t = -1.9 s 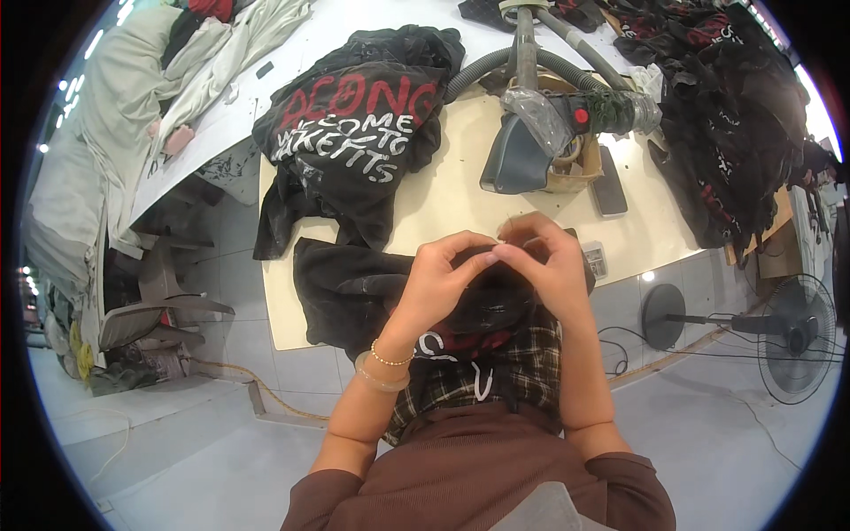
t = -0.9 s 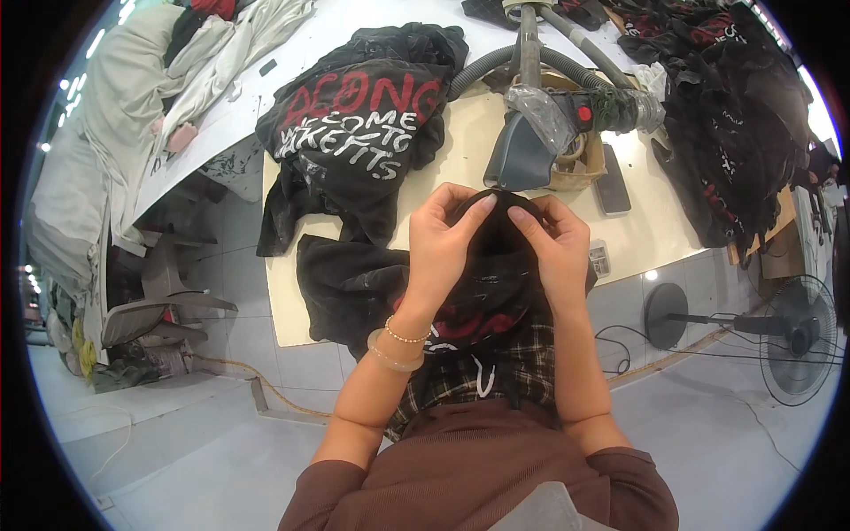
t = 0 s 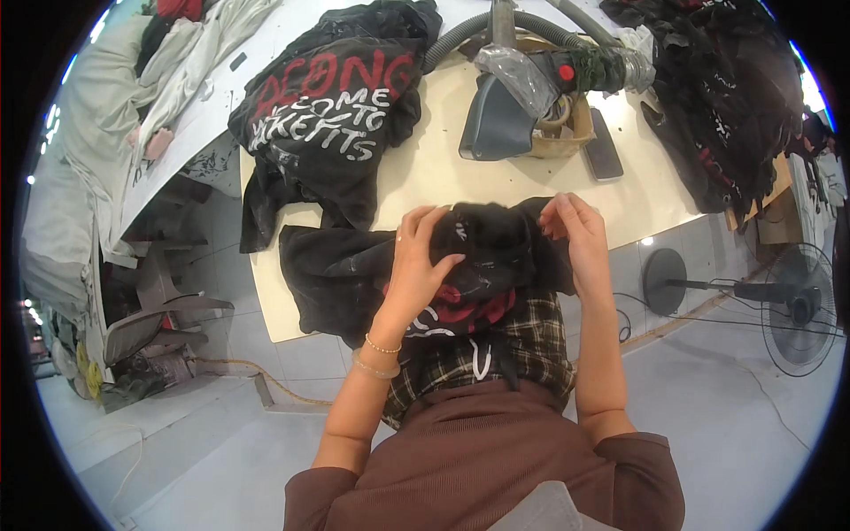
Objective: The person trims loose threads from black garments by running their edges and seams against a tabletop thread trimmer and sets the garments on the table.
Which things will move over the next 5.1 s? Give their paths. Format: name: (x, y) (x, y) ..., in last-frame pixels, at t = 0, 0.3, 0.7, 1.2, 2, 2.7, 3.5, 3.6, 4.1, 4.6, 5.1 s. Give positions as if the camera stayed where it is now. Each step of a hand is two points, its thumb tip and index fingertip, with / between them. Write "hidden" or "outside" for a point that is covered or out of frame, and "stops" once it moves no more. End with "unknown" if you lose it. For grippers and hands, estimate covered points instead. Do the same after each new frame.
left hand: (459, 252)/(452, 218) (446, 240)/(431, 223) (438, 248)/(434, 229) (432, 259)/(440, 242) (456, 263)/(438, 232) (475, 241)/(473, 223) (476, 189)/(477, 178) (477, 185)/(477, 173) (486, 182)/(487, 177) (491, 233)/(478, 202) (452, 226)/(467, 231)
right hand: (564, 193)/(546, 212) (525, 182)/(523, 201) (507, 283)/(534, 273) (569, 235)/(563, 225) (466, 242)/(469, 236) (484, 223)/(483, 213) (498, 196)/(508, 198) (501, 189)/(510, 195) (515, 179)/(524, 187) (534, 189)/(537, 204) (511, 208)/(514, 219)

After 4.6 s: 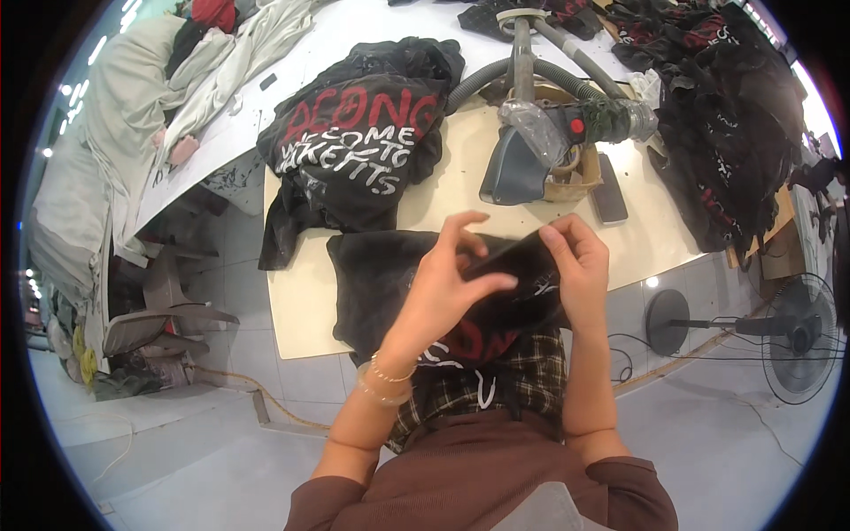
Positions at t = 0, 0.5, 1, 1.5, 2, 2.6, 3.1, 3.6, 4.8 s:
left hand: (501, 267)/(491, 238) (466, 259)/(480, 264) (470, 260)/(478, 260) (495, 277)/(491, 262) (483, 242)/(481, 234) (489, 215)/(479, 216) (499, 214)/(495, 212) (488, 217)/(480, 217) (409, 287)/(400, 306)
right hand: (542, 227)/(545, 242) (521, 245)/(523, 255) (494, 268)/(503, 263) (508, 239)/(513, 250) (503, 245)/(507, 239) (509, 216)/(520, 221) (520, 222)/(530, 233) (511, 214)/(522, 223) (536, 265)/(535, 255)

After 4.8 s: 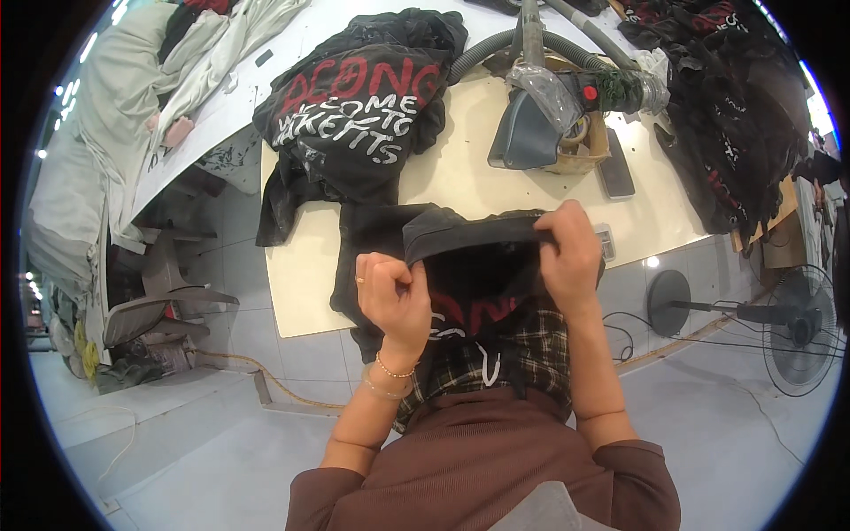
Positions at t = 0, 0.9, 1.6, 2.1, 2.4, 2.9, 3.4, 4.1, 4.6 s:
black T-shirt with red and white print: (465, 275) (462, 273) (465, 271) (461, 277) (460, 276) (484, 281) (485, 286) (481, 299) (492, 282)
left hand: (415, 259)/(405, 279) (409, 239)/(407, 233) (487, 321)/(494, 301) (349, 219)/(343, 225) (349, 220)/(344, 220) (453, 295)/(451, 285) (458, 300)/(450, 293) (452, 245)/(464, 244) (479, 228)/(475, 203)
right hand: (546, 238)/(546, 227) (554, 231)/(559, 216) (595, 198)/(598, 195) (577, 233)/(576, 257) (564, 230)/(567, 239) (588, 225)/(601, 221) (441, 240)/(430, 221) (545, 228)/(544, 245) (521, 221)/(532, 205)

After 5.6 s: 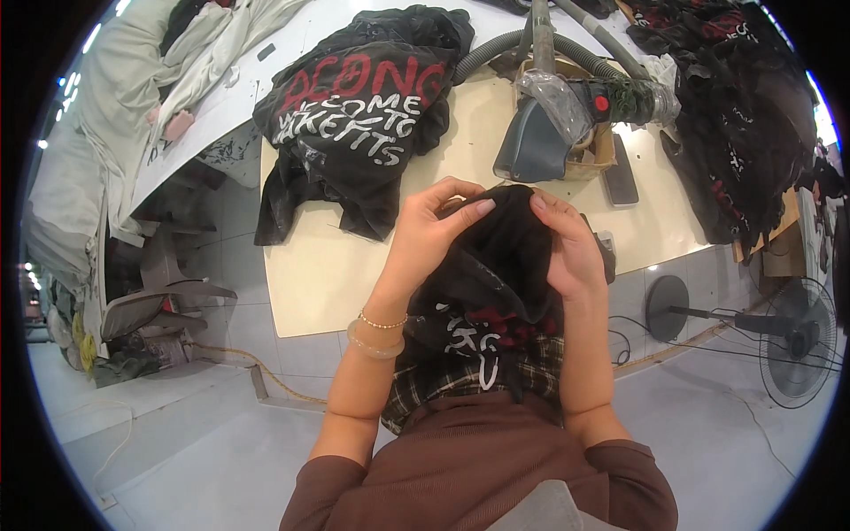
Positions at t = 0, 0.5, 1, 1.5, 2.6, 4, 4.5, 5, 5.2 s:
left hand: (486, 207)/(485, 200) (481, 196)/(489, 195) (485, 191)/(497, 189) (497, 230)/(492, 207) (500, 189)/(502, 194) (504, 209)/(503, 200) (486, 264)/(478, 231) (458, 254)/(448, 265) (464, 217)/(449, 224)
right hand: (532, 202)/(512, 191) (534, 201)/(513, 187) (541, 203)/(523, 192) (532, 215)/(519, 209) (523, 197)/(516, 200) (551, 207)/(533, 198) (523, 251)/(523, 215) (544, 245)/(553, 245) (541, 219)/(555, 214)

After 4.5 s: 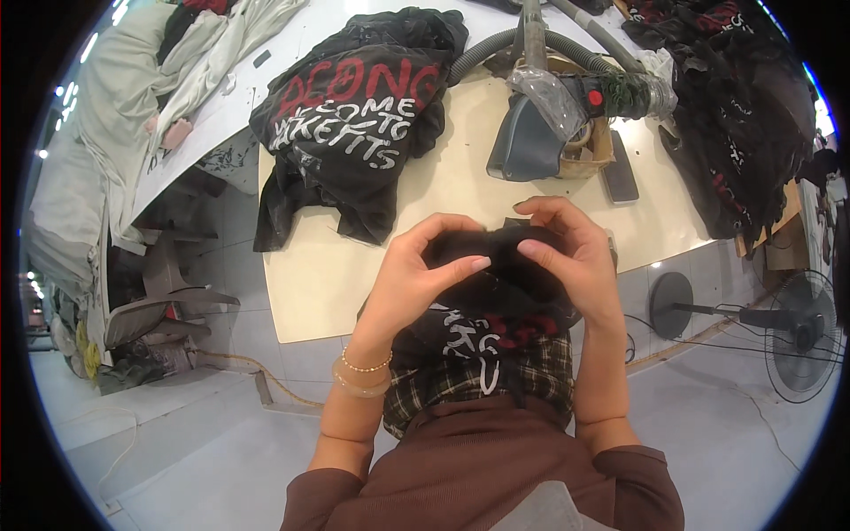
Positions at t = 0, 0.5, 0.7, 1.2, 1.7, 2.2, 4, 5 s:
black T-shirt with red and white print: (486, 296) (487, 297) (488, 292) (494, 284) (497, 285) (483, 290) (493, 283) (499, 270)
left hand: (483, 267)/(475, 233) (456, 257)/(445, 268) (461, 219)/(444, 227) (475, 202)/(457, 214) (479, 205)/(466, 208) (543, 328)/(538, 326) (448, 276)/(455, 269) (471, 224)/(468, 197)
right hand: (521, 252)/(521, 216) (543, 245)/(551, 246) (539, 219)/(554, 214) (541, 201)/(559, 203) (550, 199)/(568, 202) (586, 218)/(590, 212) (476, 309)/(491, 283) (544, 227)/(561, 199)

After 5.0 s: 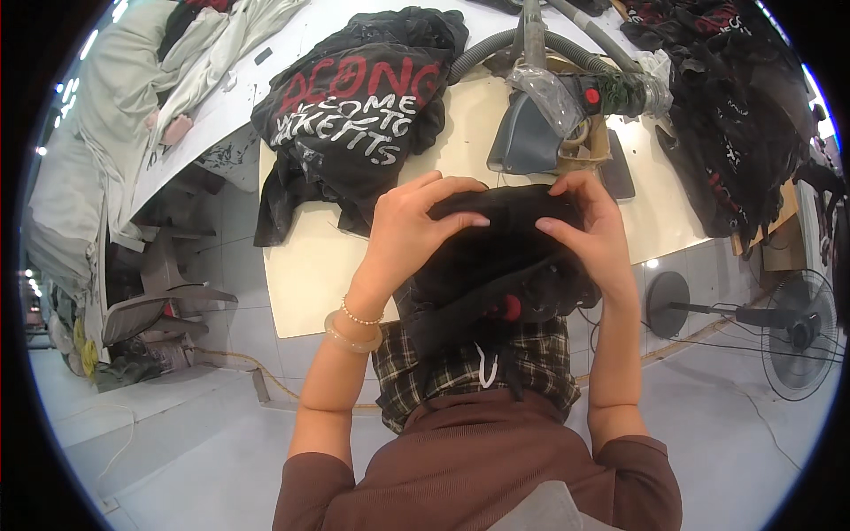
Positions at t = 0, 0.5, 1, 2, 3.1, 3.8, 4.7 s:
left hand: (471, 218)/(467, 192) (463, 193)/(459, 181) (455, 194)/(449, 186) (471, 187)/(465, 176) (479, 223)/(468, 197) (463, 200)/(465, 194) (469, 191)/(466, 184)
right hand: (542, 220)/(558, 194) (521, 188)/(548, 189) (510, 186)/(542, 194) (526, 188)/(556, 201) (525, 219)/(542, 203) (522, 204)/(550, 200) (516, 188)/(547, 202)

